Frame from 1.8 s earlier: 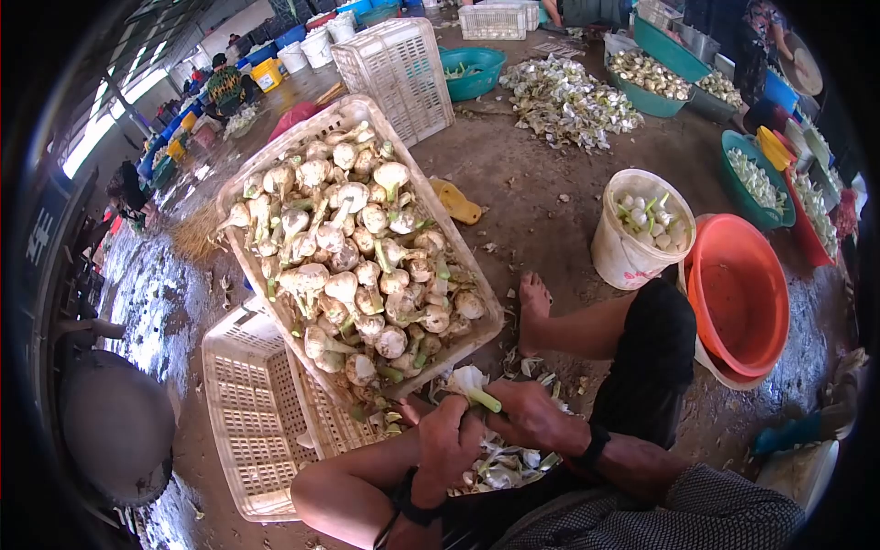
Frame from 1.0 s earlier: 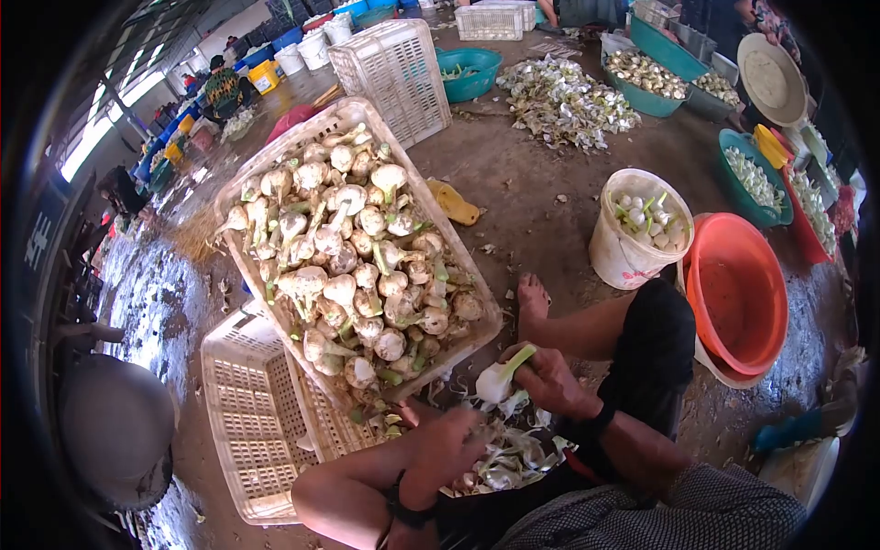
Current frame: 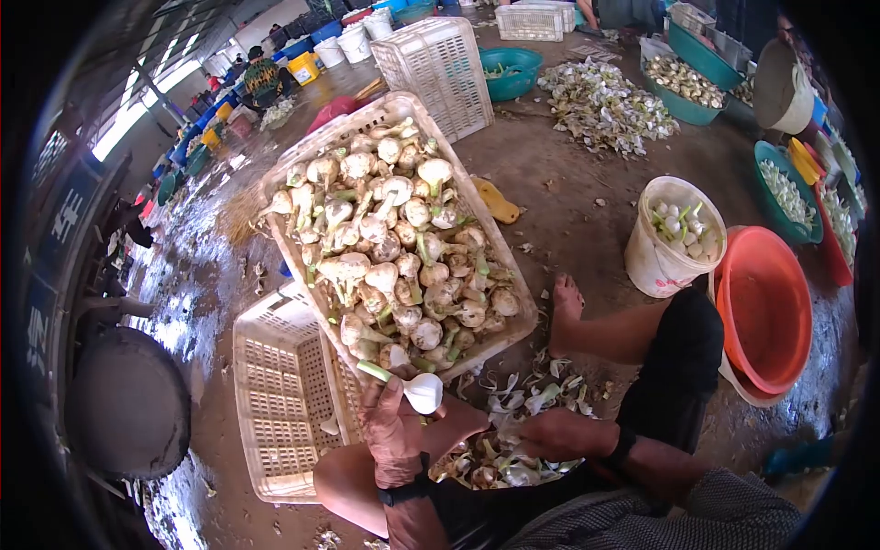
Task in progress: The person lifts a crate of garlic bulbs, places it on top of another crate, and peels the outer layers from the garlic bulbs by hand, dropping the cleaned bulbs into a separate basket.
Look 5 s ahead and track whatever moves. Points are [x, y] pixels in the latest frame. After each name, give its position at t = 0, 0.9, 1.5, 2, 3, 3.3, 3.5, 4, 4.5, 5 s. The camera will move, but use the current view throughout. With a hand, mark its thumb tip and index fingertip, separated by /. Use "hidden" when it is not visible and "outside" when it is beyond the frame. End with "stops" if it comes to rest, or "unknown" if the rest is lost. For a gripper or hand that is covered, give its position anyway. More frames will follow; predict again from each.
garlic bulb with green stem: [421, 392] [282, 385] hidden hidden hidden hidden hidden hidden hidden hidden
garlic bulb with green stem: hidden hidden [460, 343] [460, 382] [471, 395] [427, 405] [430, 406] [446, 405] [464, 389] [472, 385]
left hand: [392, 382]/[395, 367] [355, 383]/[356, 363] [393, 375]/[389, 355] [461, 393]/[453, 364] [468, 405]/[459, 378] [404, 409]/[423, 378] [404, 397]/[428, 376] [416, 391]/[447, 373] [464, 390]/[463, 364] [485, 397]/[470, 366]
right hand: [522, 447]/[529, 440] [445, 367]/[447, 349] [501, 328]/[494, 326] [494, 366]/[488, 372] [492, 387]/[493, 385] [492, 419]/[499, 415] [485, 389]/[477, 400] [496, 401]/[491, 421] [491, 390]/[491, 389] [483, 396]/[474, 407]

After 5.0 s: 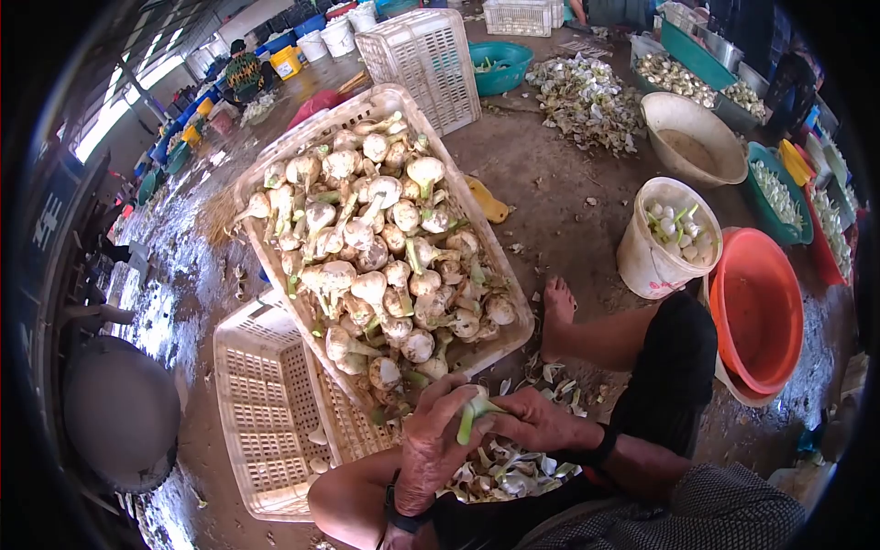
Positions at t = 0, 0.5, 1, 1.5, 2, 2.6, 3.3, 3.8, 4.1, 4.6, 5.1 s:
garlic bulb with green stem: [474, 408] [362, 415] hidden hidden hidden hidden hidden hidden hidden hidden hidden
garlic bulb with green stem: hidden hidden hidden [457, 346] [467, 409] [474, 415] [431, 432] [444, 428] [450, 422] [477, 414] [473, 409]
left hand: [488, 420]/[472, 389] [321, 402]/[342, 393] [297, 438]/[296, 404] [387, 413]/[388, 391] [465, 418]/[457, 388] [481, 423]/[467, 398] [407, 433]/[429, 398] [420, 423]/[452, 403] [420, 421]/[457, 393] [483, 428]/[471, 391] [473, 423]/[468, 386]
right hand: [487, 420]/[477, 430] [493, 455]/[495, 448] [465, 365]/[465, 348] [475, 321]/[473, 312] [496, 383]/[490, 381] [498, 416]/[495, 405] [507, 449]/[507, 446] [494, 440]/[485, 433] [507, 429]/[501, 440] [505, 405]/[504, 397] [505, 406]/[499, 411]

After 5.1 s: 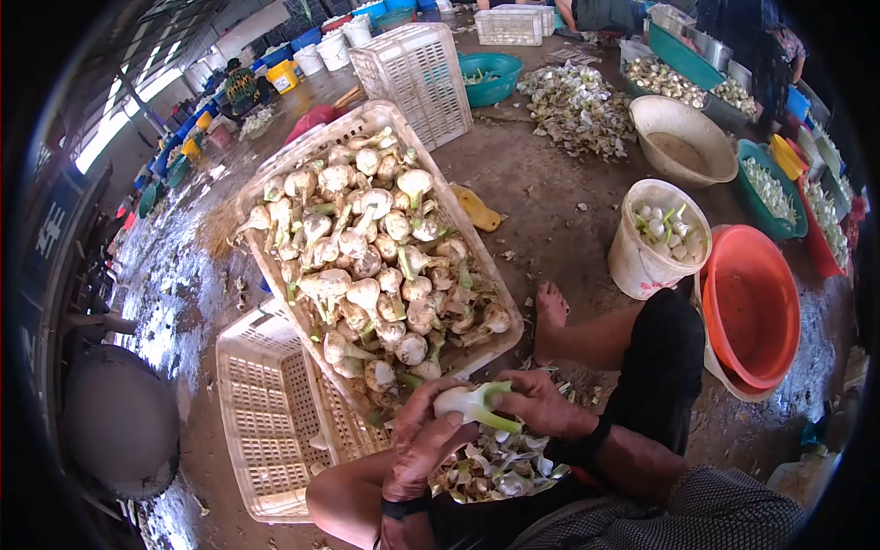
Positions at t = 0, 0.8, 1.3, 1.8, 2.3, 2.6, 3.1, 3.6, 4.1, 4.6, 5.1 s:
garlic bulb with green stem: [461, 404] [479, 409] [438, 410] [475, 384] [419, 395] [267, 419] hidden hidden hidden hidden hidden
large garlic bulb with green stem: [426, 370] [426, 370] [426, 370] [426, 370] [426, 370] [426, 370] [426, 370] [426, 370] [424, 369] [454, 393] [462, 402]
left hand: [459, 416]/[455, 383] [486, 417]/[481, 405] [423, 403]/[423, 388] [493, 414]/[472, 385] [386, 390]/[425, 378] [252, 438]/[269, 398] [281, 431]/[310, 401] [305, 427]/[334, 396] [334, 418]/[358, 386] [454, 418]/[424, 381] [483, 423]/[453, 380]
right hand: [491, 401]/[486, 406] [495, 405]/[491, 397] [520, 364]/[516, 358] [505, 396]/[499, 391] [500, 457]/[497, 457] [488, 457]/[494, 450] [438, 378]/[443, 361] [430, 379]/[433, 354] [422, 377]/[428, 353] [464, 384]/[456, 382] [486, 398]/[480, 395]

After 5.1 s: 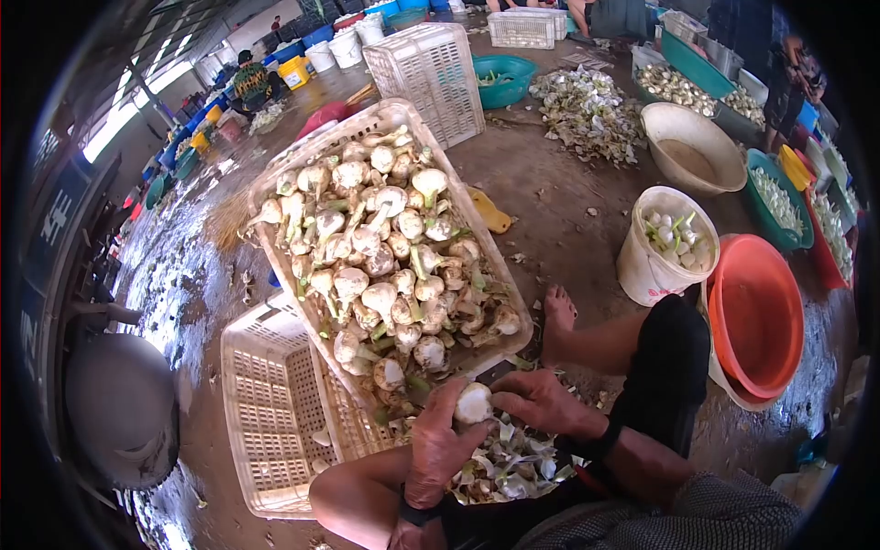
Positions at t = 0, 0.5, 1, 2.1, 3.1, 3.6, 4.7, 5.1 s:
large garlic bulb with green stem: [472, 403] [486, 409] [448, 427] [475, 420] [467, 412] [487, 417] [242, 445] [245, 410]
left hand: [492, 424]/[465, 380] [498, 427]/[483, 388] [447, 461]/[441, 388] [474, 424]/[471, 389] [484, 443]/[460, 387] [495, 442]/[481, 383] [248, 474]/[255, 414] [285, 445]/[307, 402]
right hand: [497, 399]/[491, 395] [503, 405]/[504, 399] [505, 443]/[502, 440] [507, 414]/[507, 416] [504, 421]/[498, 439] [516, 431]/[509, 440] [497, 444]/[490, 433] [434, 360]/[439, 341]

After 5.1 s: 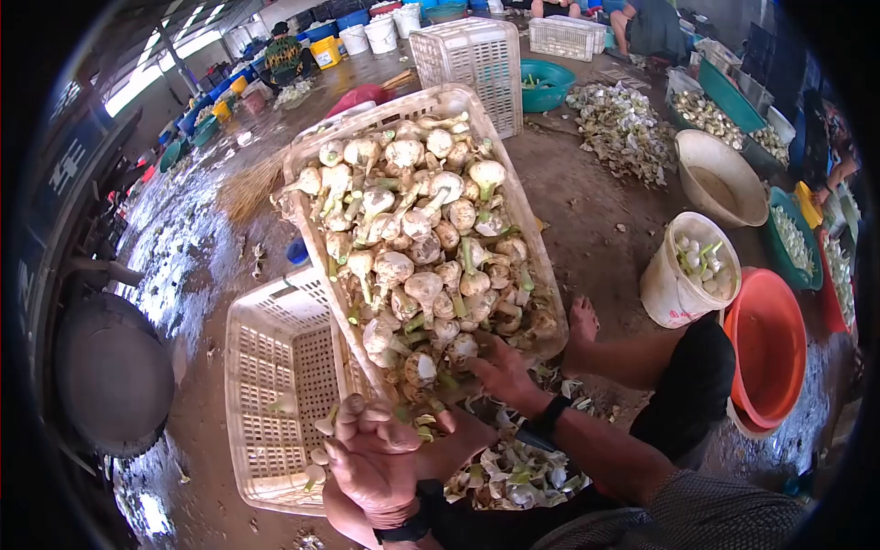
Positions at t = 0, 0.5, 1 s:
large garlic bulb with green stem: [284, 406] [310, 341] [310, 341]
dirt-speckled garlic bulb: [462, 349] [452, 359] [486, 392]
left hand: [319, 446]/[348, 397] [377, 436]/[398, 393] [498, 412]/[468, 378]
right hand: [471, 359]/[475, 340] [456, 364]/[463, 346] [502, 391]/[493, 373]

